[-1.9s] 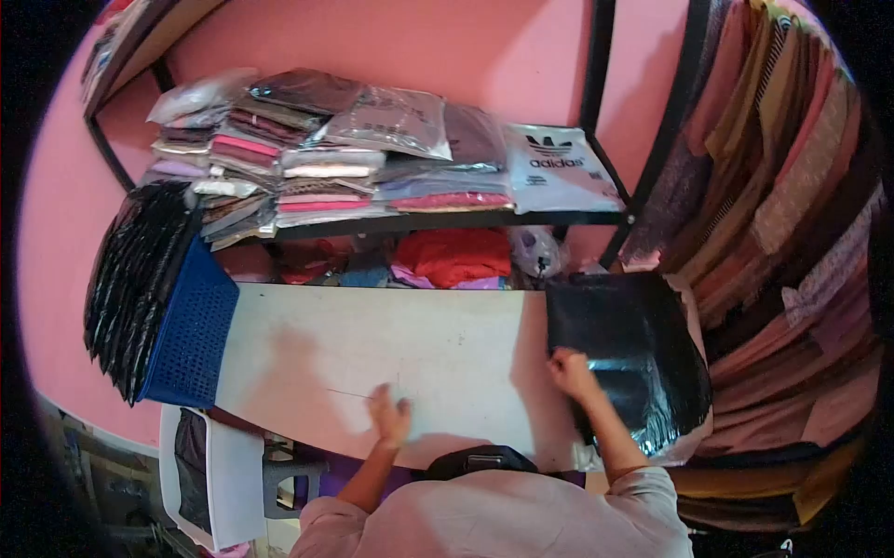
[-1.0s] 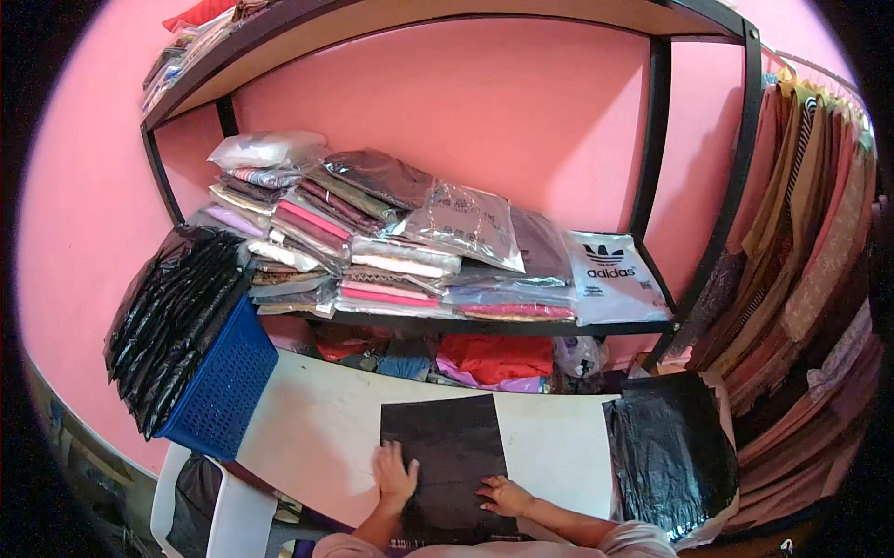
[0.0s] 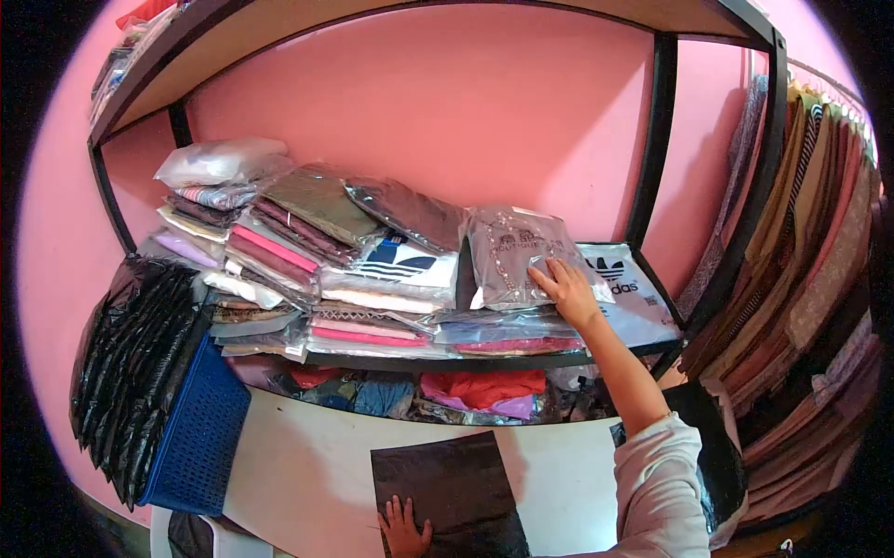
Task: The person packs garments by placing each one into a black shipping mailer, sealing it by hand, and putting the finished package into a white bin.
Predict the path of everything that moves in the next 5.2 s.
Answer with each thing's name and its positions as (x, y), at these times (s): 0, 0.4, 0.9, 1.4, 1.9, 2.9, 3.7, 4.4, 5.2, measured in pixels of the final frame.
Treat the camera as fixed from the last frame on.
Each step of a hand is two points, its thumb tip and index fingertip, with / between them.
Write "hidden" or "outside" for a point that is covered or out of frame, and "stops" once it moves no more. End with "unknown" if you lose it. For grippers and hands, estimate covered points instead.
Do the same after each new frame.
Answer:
black shipping mailer: (447, 505) (447, 505) (447, 505) (447, 505) (447, 505) (447, 505) (463, 502) (470, 497) (489, 491)
dark brown garment in clear bag: (409, 213) (409, 213) (387, 210) (514, 432) (526, 502) (537, 504) (606, 549) outside outside
left hand: (432, 524)/(409, 501) (432, 523)/(409, 501) (427, 522)/(406, 501) (427, 523)/(406, 501) (476, 519)/(459, 509) (497, 512)/(507, 506) outside/(469, 550) (460, 556)/(469, 541) outside/(499, 552)
right hand: (552, 284)/(533, 267) (492, 267)/(493, 240) (445, 235)/(438, 228) (581, 476)/(566, 462) (573, 505)/(595, 486) (525, 516)/(538, 503) (603, 548)/(614, 542) outside outside

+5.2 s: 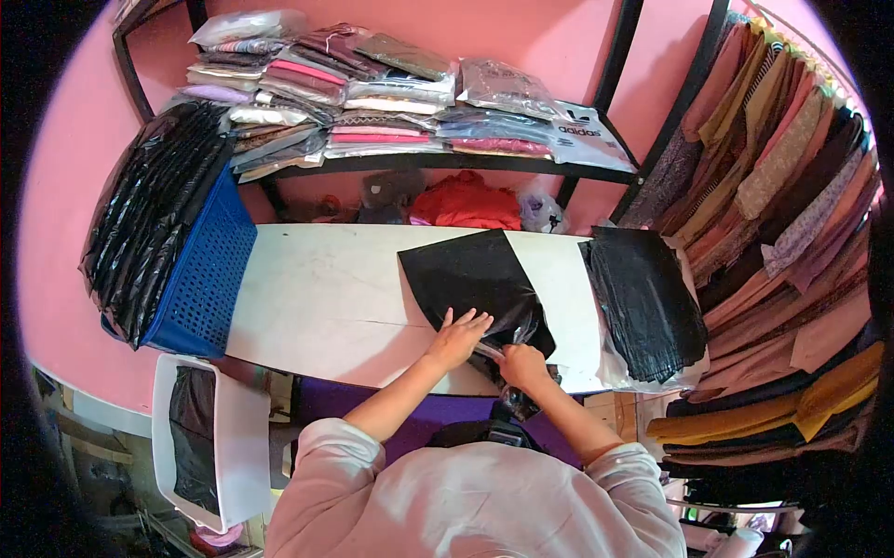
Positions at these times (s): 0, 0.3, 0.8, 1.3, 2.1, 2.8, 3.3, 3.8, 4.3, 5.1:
black shipping mailer: (475, 290) (479, 289) (479, 287) (481, 298) (482, 290) (504, 240) (497, 318) (497, 321) (495, 317) (497, 313)
dark brown garment in clear bag: (514, 354) (507, 373) (499, 367) (487, 377) (501, 368) hidden hidden hidden hidden hidden
left hand: (478, 335)/(490, 318) (489, 342)/(506, 329) (464, 351)/(477, 332) (456, 363)/(470, 343) (449, 353)/(444, 340) (432, 230)/(423, 229) (439, 386)/(430, 377) (489, 325)/(479, 298) (487, 278)/(473, 254) (481, 332)/(480, 301)
right hand: (499, 359)/(508, 361) (495, 347)/(496, 338) (516, 344)/(530, 338) (480, 374)/(478, 362) (550, 336)/(546, 341) (585, 225)/(590, 233) (559, 384)/(568, 377) (508, 327)/(524, 298) (507, 278)/(522, 254) (510, 331)/(518, 302)

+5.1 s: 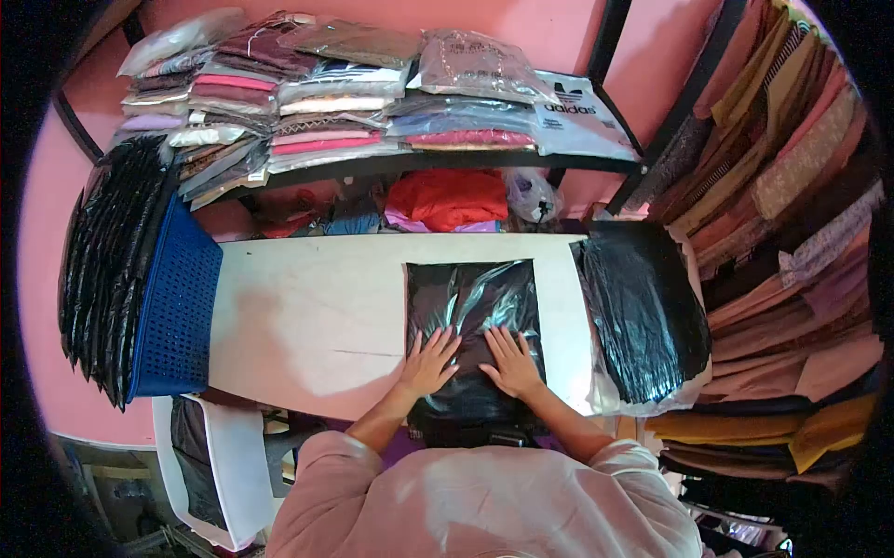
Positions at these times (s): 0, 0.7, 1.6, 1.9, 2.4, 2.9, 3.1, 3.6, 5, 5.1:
black shipping mailer: (474, 338) (471, 348) (473, 330) (474, 329) (476, 323) (475, 354) (479, 352) (480, 357) (413, 469) (396, 476)
left hand: (454, 363)/(451, 330) (411, 418)/(420, 405) (409, 358)/(401, 353) (439, 394)/(444, 356) (399, 335)/(396, 333) (421, 330)/(405, 319) (422, 334)/(407, 320) (422, 342)/(414, 332) (374, 485)/(372, 473) (355, 488)/(354, 475)
right hand: (485, 364)/(494, 330) (546, 410)/(535, 404) (503, 373)/(508, 347) (504, 391)/(502, 353) (555, 322)/(552, 318) (504, 325)/(522, 301) (452, 375)/(452, 343) (543, 380)/(572, 362) (459, 482)/(469, 452) (441, 489)/(451, 461)

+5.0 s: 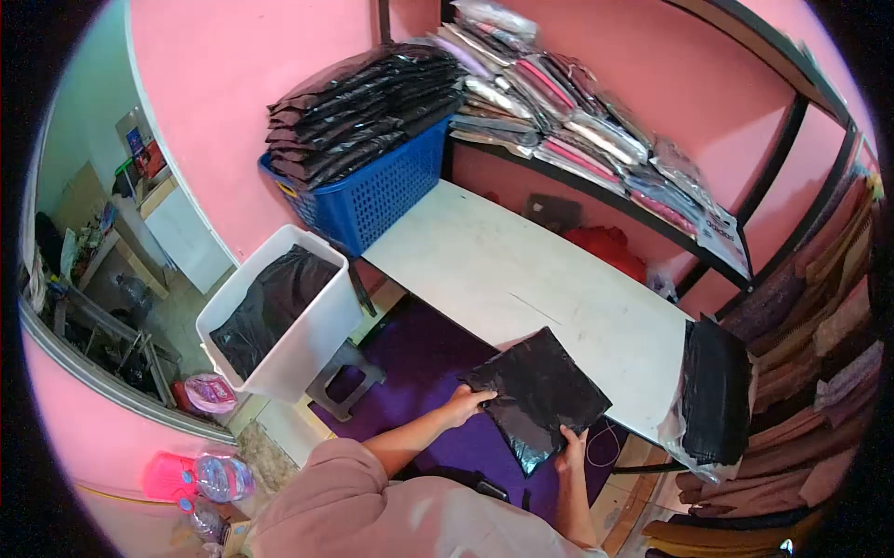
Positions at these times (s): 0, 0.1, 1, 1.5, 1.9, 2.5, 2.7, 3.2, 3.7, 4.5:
black shipping mailer: (536, 396) (523, 393) (270, 281) (289, 291) stops
left hand: (495, 394)/(496, 386) (480, 386)/(483, 378) (238, 287)/(242, 284) (273, 313)/(266, 312) (289, 321)/(275, 300) (330, 336)/(328, 320) (391, 372)/(397, 360) (469, 386)/(476, 375) (527, 316)/(529, 295) (539, 306)/(539, 282)
right hand: (560, 429)/(577, 411) (549, 423)/(567, 405) (289, 294)/(307, 275) (293, 328)/(302, 303) (302, 328)/(301, 307) (449, 460)/(459, 449) (491, 480)/(501, 473) (562, 468)/(567, 461) (623, 398)/(626, 387) (632, 130)/(637, 113)

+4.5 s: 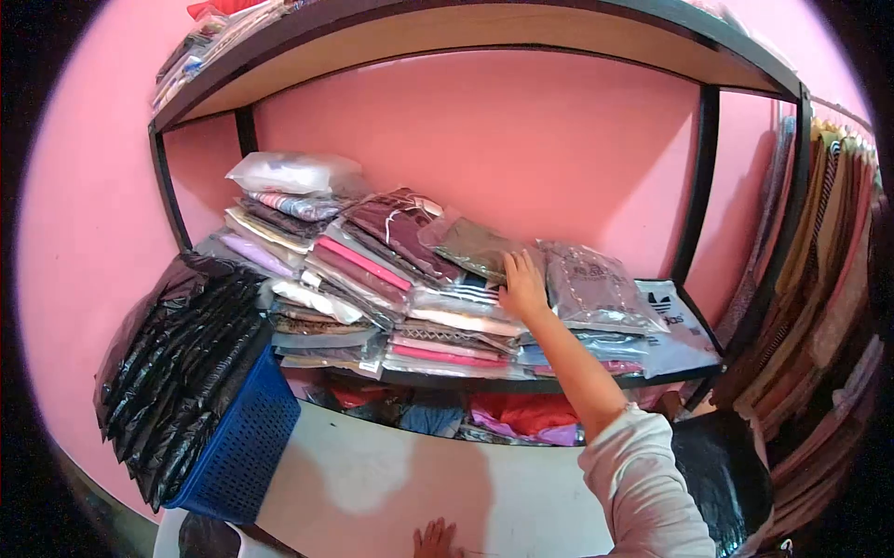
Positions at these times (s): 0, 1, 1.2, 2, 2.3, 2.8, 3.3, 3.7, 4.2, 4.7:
olive garment in clear bag: (479, 248) (520, 357) (535, 436) (522, 554) outside (563, 502) (550, 527) (552, 525) (566, 535) (544, 549)
left hand: (462, 551)/(450, 525) (489, 398)/(479, 375) (500, 487)/(489, 458) (471, 515)/(460, 503) (490, 493)/(489, 496) (475, 520)/(476, 528) (483, 544)/(478, 533) outside/(499, 542) (496, 505)/(497, 508) (496, 536)/(485, 522)
right hand: (506, 283)/(506, 256) (545, 412)/(529, 396) (550, 503)/(539, 492) (573, 536)/(596, 517) (588, 508)/(579, 512) (618, 538)/(607, 544) (593, 556)/(592, 541) outside/(594, 539) (639, 497)/(636, 500) outside/(586, 537)

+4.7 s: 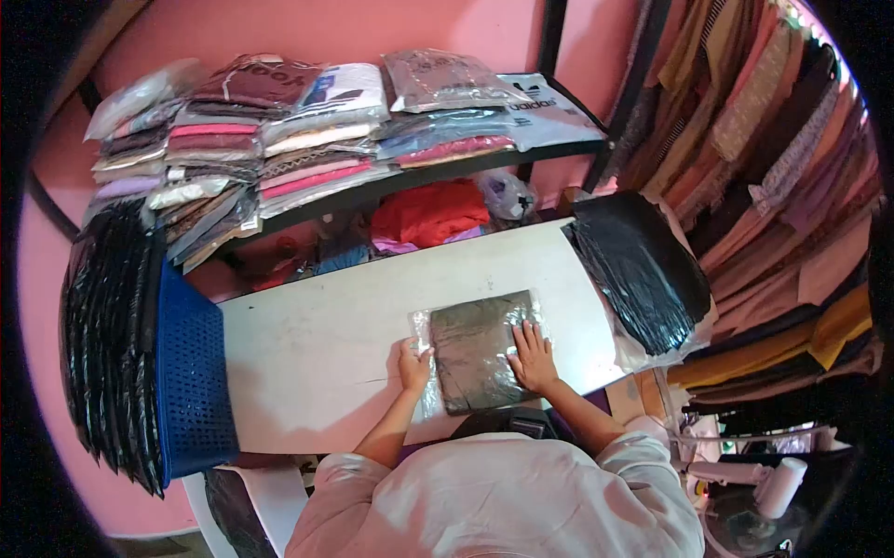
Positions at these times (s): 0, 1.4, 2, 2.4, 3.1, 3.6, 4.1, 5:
olive garment in clear bag: (482, 352) (494, 353) (494, 353) (494, 353) (494, 353) (494, 353) (494, 353) (502, 348)
black shipping mailer: (640, 271) (656, 266) (674, 278) (615, 316) (479, 298) (469, 277) (426, 320) hidden
right hand: (508, 357)/(517, 328) (634, 292)/(636, 290) (639, 267)/(640, 275) (634, 313)/(627, 291) (500, 240)/(497, 239) (520, 304)/(501, 296) (506, 372)/(492, 359) (525, 344)/(523, 327)

